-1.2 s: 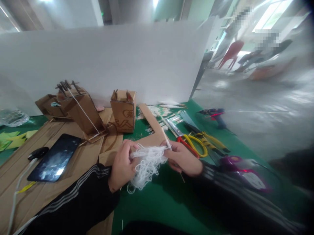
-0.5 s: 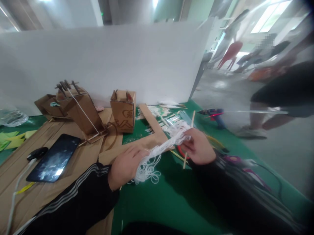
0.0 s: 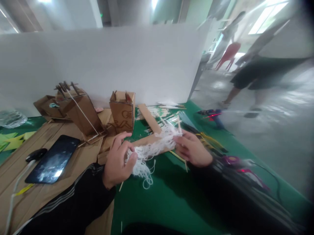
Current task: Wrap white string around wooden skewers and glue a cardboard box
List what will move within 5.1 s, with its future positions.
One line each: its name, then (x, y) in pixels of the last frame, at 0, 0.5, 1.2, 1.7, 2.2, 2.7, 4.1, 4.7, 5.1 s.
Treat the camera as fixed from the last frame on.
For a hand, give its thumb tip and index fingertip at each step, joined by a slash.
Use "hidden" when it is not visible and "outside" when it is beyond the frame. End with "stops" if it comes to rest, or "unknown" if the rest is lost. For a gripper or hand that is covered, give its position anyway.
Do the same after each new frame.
tangled bundle of white string: (150, 153) (152, 159) (151, 163) (150, 162) (150, 163) (149, 167) (147, 169) (146, 171) (146, 173)
wooden skewer: (183, 145) (169, 155) (168, 157) (172, 153) (172, 152) (163, 159) (165, 161) (167, 159) (168, 158)
left hand: (135, 153)/(136, 152) (153, 154)/(151, 151) (149, 160)/(149, 160) (142, 167)/(154, 161) (148, 172)/(147, 174) (147, 157)/(149, 167) (148, 163)/(149, 163) (143, 151)/(144, 156) (144, 152)/(146, 155)
right hand: (173, 138)/(175, 137) (159, 153)/(158, 150) (154, 157)/(156, 153) (162, 149)/(163, 147) (162, 146)/(162, 148) (153, 168)/(152, 161) (153, 166)/(153, 164) (154, 164)/(158, 166) (156, 160)/(159, 163)

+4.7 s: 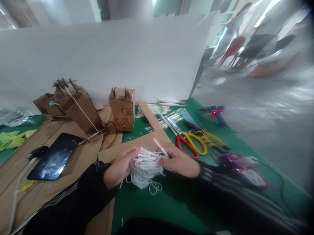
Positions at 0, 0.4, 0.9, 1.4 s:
right hand: (155, 162)/(158, 163) (156, 158)/(159, 160) (155, 155)/(151, 160) (161, 148)/(162, 157)

